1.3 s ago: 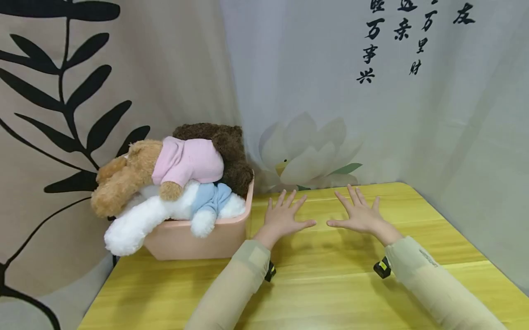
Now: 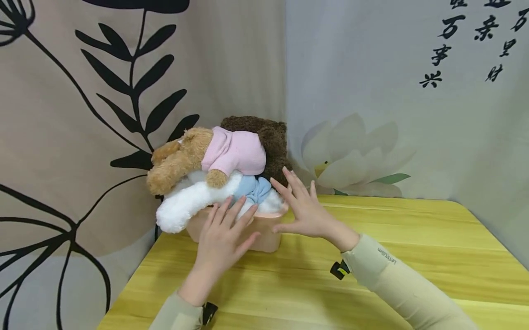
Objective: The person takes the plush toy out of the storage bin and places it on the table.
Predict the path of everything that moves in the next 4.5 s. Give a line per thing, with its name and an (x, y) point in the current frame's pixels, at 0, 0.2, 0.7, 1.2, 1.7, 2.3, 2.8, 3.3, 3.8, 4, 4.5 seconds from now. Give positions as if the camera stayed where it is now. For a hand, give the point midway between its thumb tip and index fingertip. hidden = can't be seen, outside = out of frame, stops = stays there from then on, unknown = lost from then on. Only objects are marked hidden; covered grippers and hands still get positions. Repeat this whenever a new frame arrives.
tan teddy bear in pink hoodie: (212, 156) (212, 156) (212, 156) (212, 156) (212, 156) (212, 156) (211, 155) (204, 151) (217, 89) (261, 73) (300, 140)
left hand: (252, 220) (248, 216) (247, 214) (237, 217) (234, 219) stops
right hand: (269, 202) (269, 201) (276, 180) (276, 160) (268, 157) (222, 154) (229, 156) (228, 146) (262, 89) (311, 71) (336, 106)

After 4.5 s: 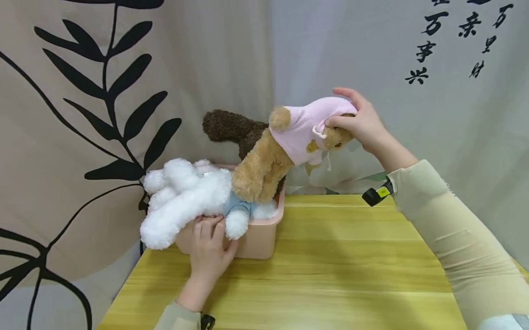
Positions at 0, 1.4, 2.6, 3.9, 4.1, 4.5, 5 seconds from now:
tan teddy bear in pink hoodie: (291, 140) (333, 161) (321, 184) (332, 178) stops
dark brown teddy bear: (246, 136) (246, 136) (246, 136) (256, 143) (253, 141) (264, 132) (267, 159)
right hand: (326, 104) (332, 137) (313, 164) (264, 160) (267, 150) (296, 133) (306, 156)

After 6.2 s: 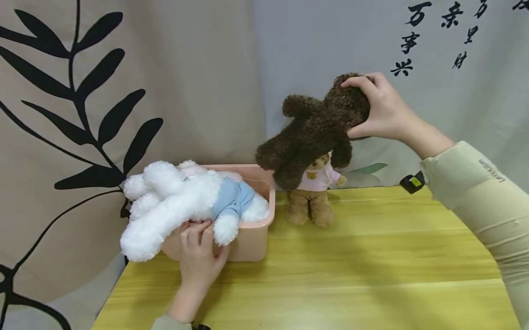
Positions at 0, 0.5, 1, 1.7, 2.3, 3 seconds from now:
dark brown teddy bear: (316, 128) (371, 194) (361, 206) (365, 191) (381, 187) (364, 188)
right hand: (340, 111) (370, 163) (353, 178) (362, 162) (379, 154) (359, 158)

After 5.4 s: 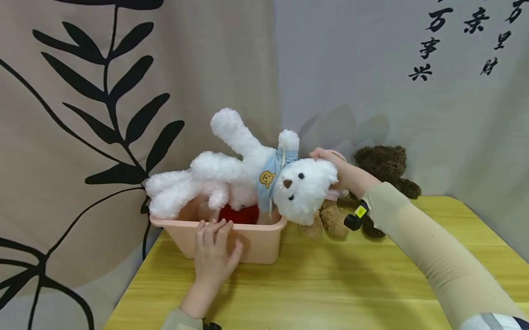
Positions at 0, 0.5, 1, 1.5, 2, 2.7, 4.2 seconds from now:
white teddy bear in blue shirt: hidden (259, 169) (259, 176) (331, 142) (358, 230) (359, 237) (436, 193)

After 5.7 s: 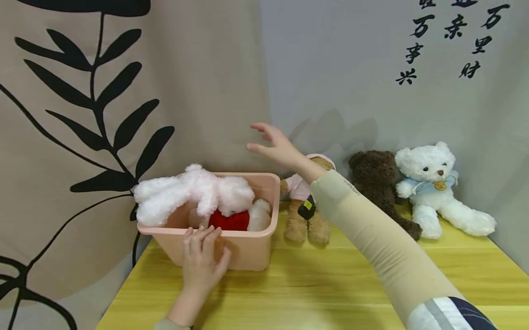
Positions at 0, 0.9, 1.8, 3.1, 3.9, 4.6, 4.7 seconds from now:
pale pink teddy bear: (197, 191) (197, 191) (195, 188) (211, 186) (227, 146) (351, 216) (363, 242)

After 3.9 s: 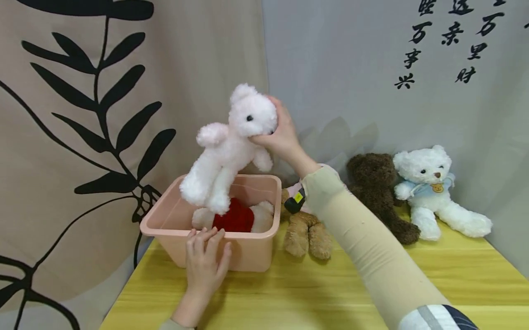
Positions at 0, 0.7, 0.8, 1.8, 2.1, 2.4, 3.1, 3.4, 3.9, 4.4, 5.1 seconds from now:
pale pink teddy bear: (231, 148) (353, 217) (364, 243) (350, 216) (352, 218) (355, 219) stops
right hand: (255, 118) (351, 166) (352, 192) (344, 193) (345, 190) (343, 188) (310, 164) (262, 159) (223, 173) (237, 199) (235, 210)

